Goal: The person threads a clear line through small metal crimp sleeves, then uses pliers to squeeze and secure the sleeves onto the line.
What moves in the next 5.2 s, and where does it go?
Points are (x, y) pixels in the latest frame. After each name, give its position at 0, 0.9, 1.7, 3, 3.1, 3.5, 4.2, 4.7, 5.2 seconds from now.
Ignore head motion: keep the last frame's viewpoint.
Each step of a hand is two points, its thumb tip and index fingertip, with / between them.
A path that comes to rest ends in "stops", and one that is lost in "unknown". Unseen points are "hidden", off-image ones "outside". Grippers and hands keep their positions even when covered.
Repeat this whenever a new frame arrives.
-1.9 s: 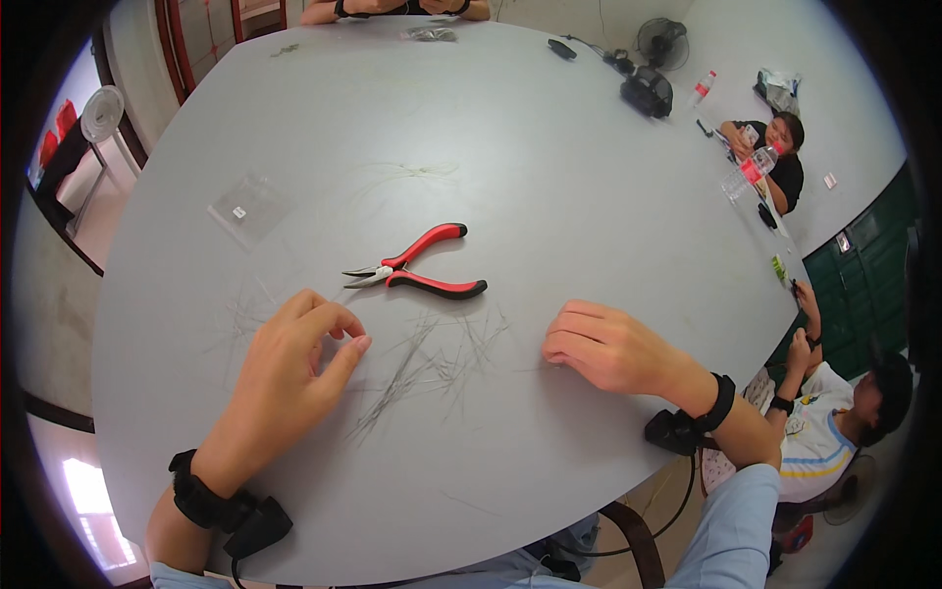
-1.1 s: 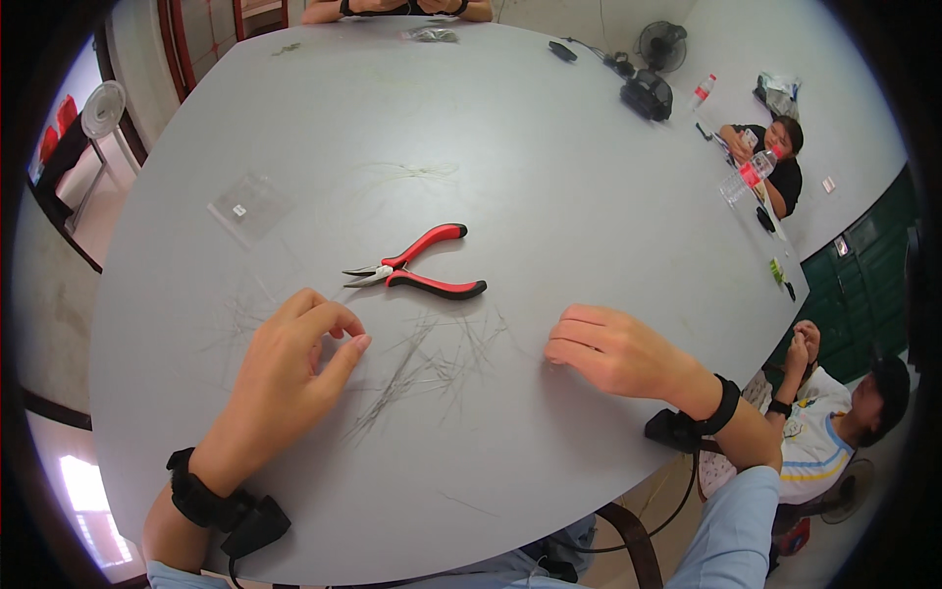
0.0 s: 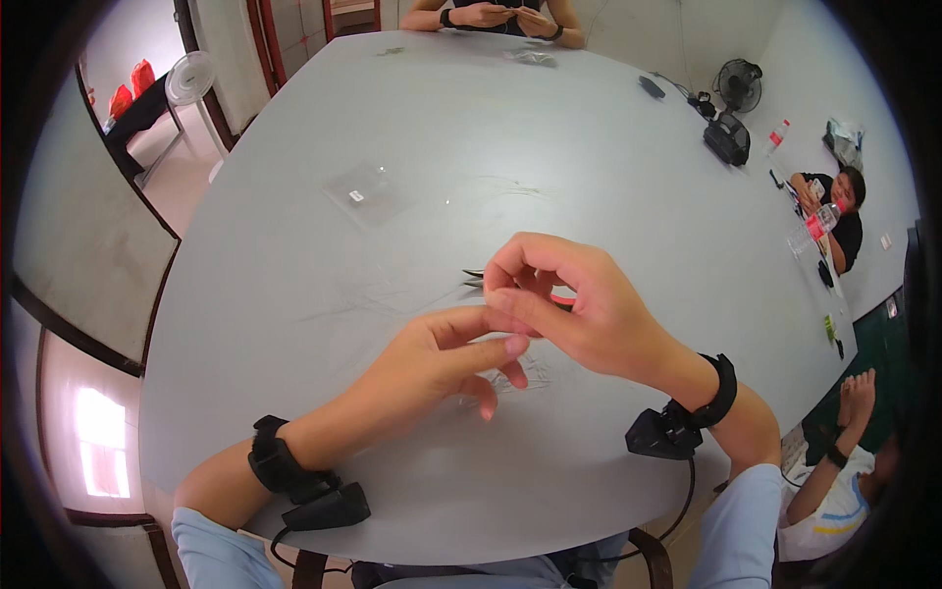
clear fishing line: (496, 302) (538, 278) (593, 256) hidden hidden (516, 326) (536, 354) stops
left hand: (515, 339)/(530, 342) (463, 280)/(484, 292) (513, 368)/(521, 331) (507, 339)/(510, 332) (507, 339)/(510, 335) (496, 317)/(507, 330) (514, 366)/(524, 357) (526, 365)/(531, 366) (527, 367)/(535, 363)
right hand: (507, 296)/(510, 300) (600, 259)/(585, 262) (628, 248)/(607, 250) (528, 406)/(522, 410) (528, 407)/(522, 411) (527, 416)/(522, 419) (560, 345)/(542, 339) (547, 352)/(534, 346) (545, 357)/(532, 354)

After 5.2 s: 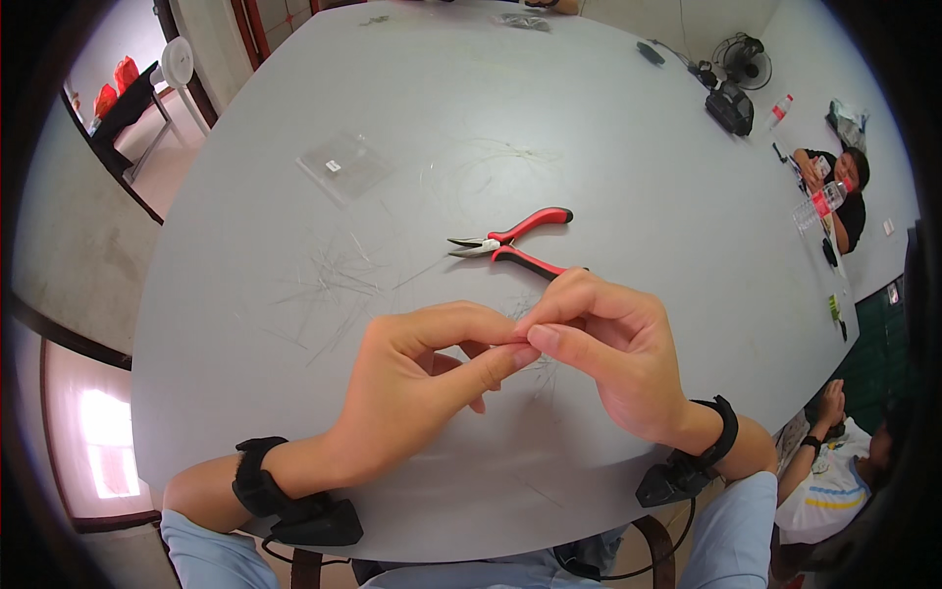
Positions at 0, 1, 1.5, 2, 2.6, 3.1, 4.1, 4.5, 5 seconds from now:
right hand: (543, 339)/(527, 336) (539, 347)/(520, 343) (542, 351)/(524, 346) (548, 342)/(523, 343) (539, 343)/(516, 337) (544, 336)/(517, 332) (554, 320)/(536, 317) (547, 327)/(519, 327) (542, 336)/(514, 331)

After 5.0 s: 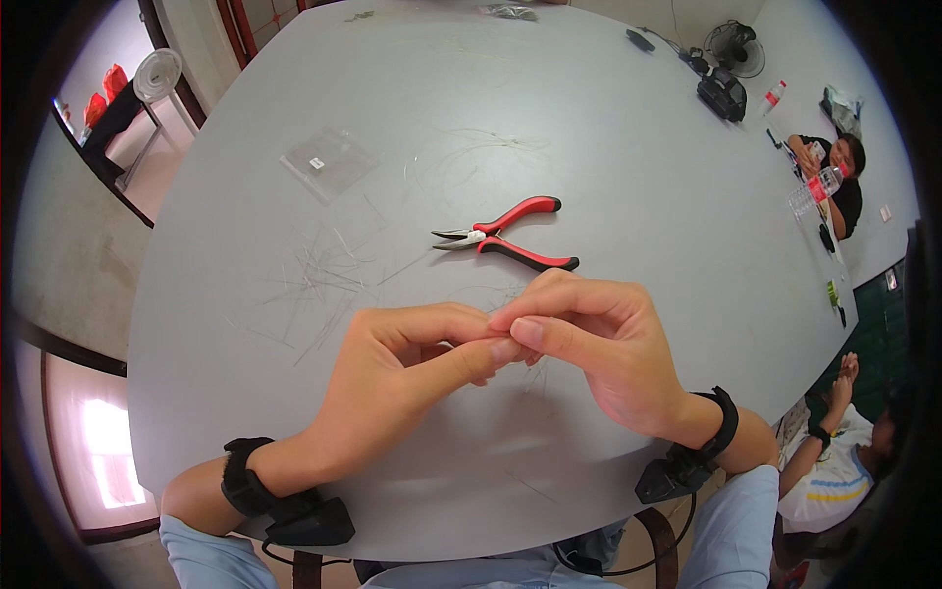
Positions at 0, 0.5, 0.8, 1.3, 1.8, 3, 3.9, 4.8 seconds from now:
clear fishing line: (512, 336) (510, 334) (535, 297) (534, 256) (554, 248) (537, 266) (485, 322) (487, 324)
left hand: (494, 351)/(510, 350) (495, 341)/(512, 341) (485, 318)/(498, 320) (468, 298)/(481, 302) (464, 298)/(477, 311) (449, 311)/(448, 310) (467, 328)/(469, 327) unknown
right hand: (528, 328)/(499, 324) (534, 316)/(515, 332) (606, 243)/(577, 260) (642, 175)/(635, 193) (648, 164)/(644, 173) (623, 188)/(618, 197) (509, 319)/(498, 319) (519, 316)/(507, 320)

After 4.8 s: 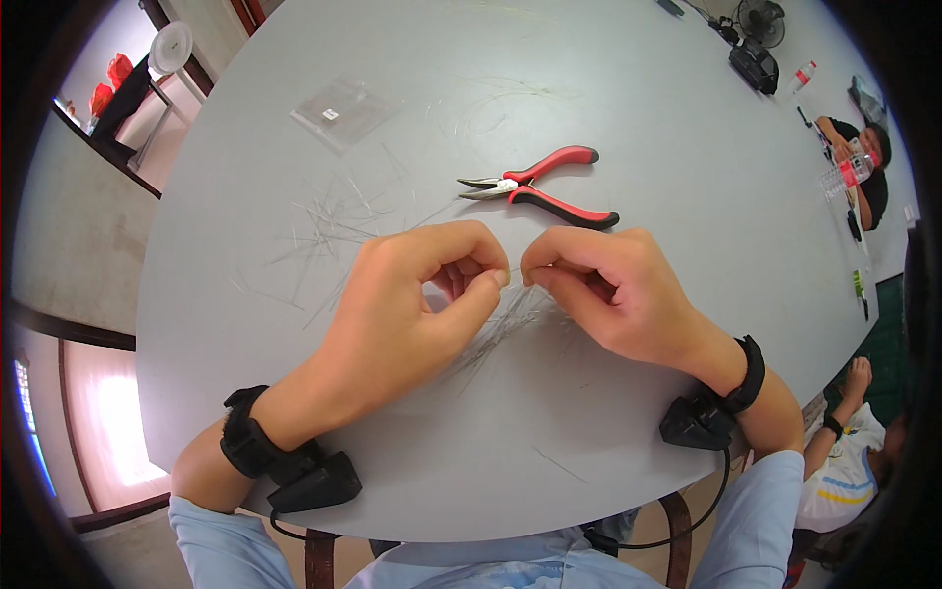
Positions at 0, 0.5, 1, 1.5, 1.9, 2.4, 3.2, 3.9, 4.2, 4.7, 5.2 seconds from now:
thin metal crimp sleeve: (558, 465) (558, 465) (565, 467) (573, 458) (570, 443) (545, 440) (530, 348) (512, 262) (530, 270) stops
clear fishing line: (518, 283) (525, 281) (534, 270) (537, 261) (532, 270) (534, 268) (537, 265) (543, 256) (537, 272) (538, 280) (540, 280)
right hand: (554, 275)/(541, 278) (556, 273)/(541, 274) (556, 257)/(549, 266) (558, 254)/(553, 261) (550, 266)/(556, 271) unknown

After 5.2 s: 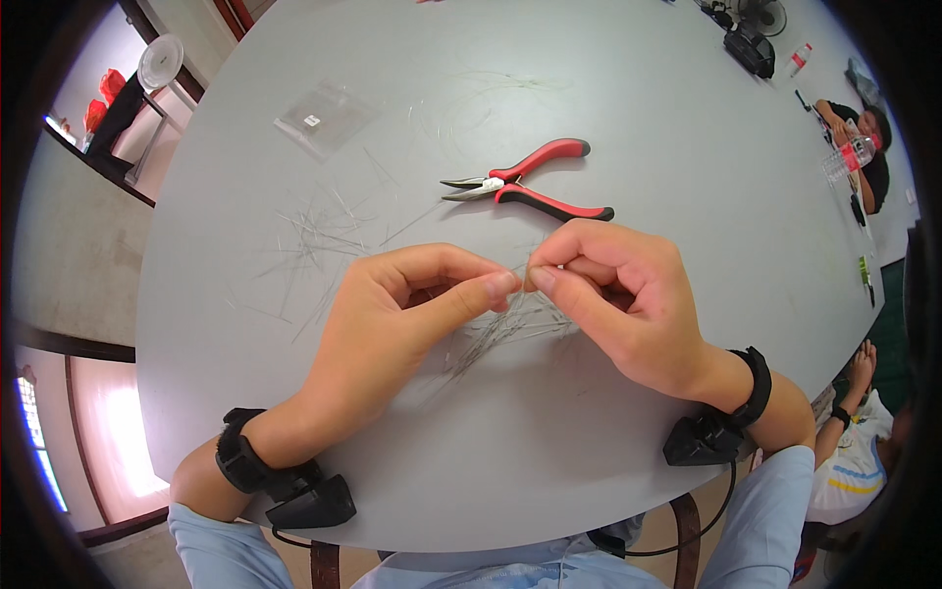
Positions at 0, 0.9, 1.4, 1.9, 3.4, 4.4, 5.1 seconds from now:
clear fishing line: (527, 283) (530, 281) (528, 287) (525, 294) (530, 302) (544, 383) (506, 279)
left hand: (498, 283)/(505, 285) (495, 295)/(493, 298) (493, 286)/(492, 295) (495, 296)/(493, 296) (480, 301)/(476, 301) (505, 354)/(550, 329) (482, 283)/(497, 287)
right hand: (553, 281)/(550, 290) (556, 282)/(557, 289) (554, 291)/(559, 293) (543, 289)/(551, 301) (544, 287)/(544, 305) (548, 315)/(545, 340) (539, 207)/(540, 174)

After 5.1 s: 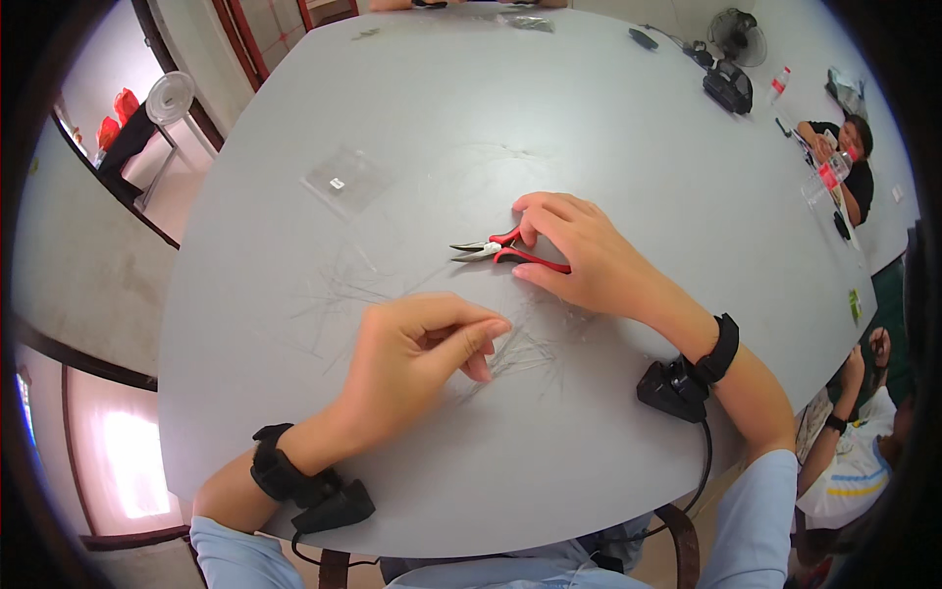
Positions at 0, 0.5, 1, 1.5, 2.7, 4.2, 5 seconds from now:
red and black pliers: (508, 247) (551, 255) (547, 281) (546, 251) (503, 261) (505, 277) (505, 277)
thin metal crimp sleeve: hidden (472, 271) (490, 292) (486, 272) hidden hidden hidden
clear fishing line: (508, 327) (484, 296) (497, 314) (490, 305) hidden hidden hidden
clear fishing line: hidden hidden hidden hidden hidden (539, 152) (499, 283)
left hand: (489, 330)/(501, 333) (468, 287)/(480, 297) (481, 308)/(494, 320) (476, 299)/(486, 316) (505, 335)/(510, 348) (413, 243)/(430, 258) (456, 297)/(468, 286)
right hand: (534, 266)/(535, 238) (569, 266)/(593, 265) (553, 292)/(590, 294) (556, 258)/(572, 270) (512, 277)/(533, 273) (544, 141)/(549, 152) (526, 280)/(529, 279)

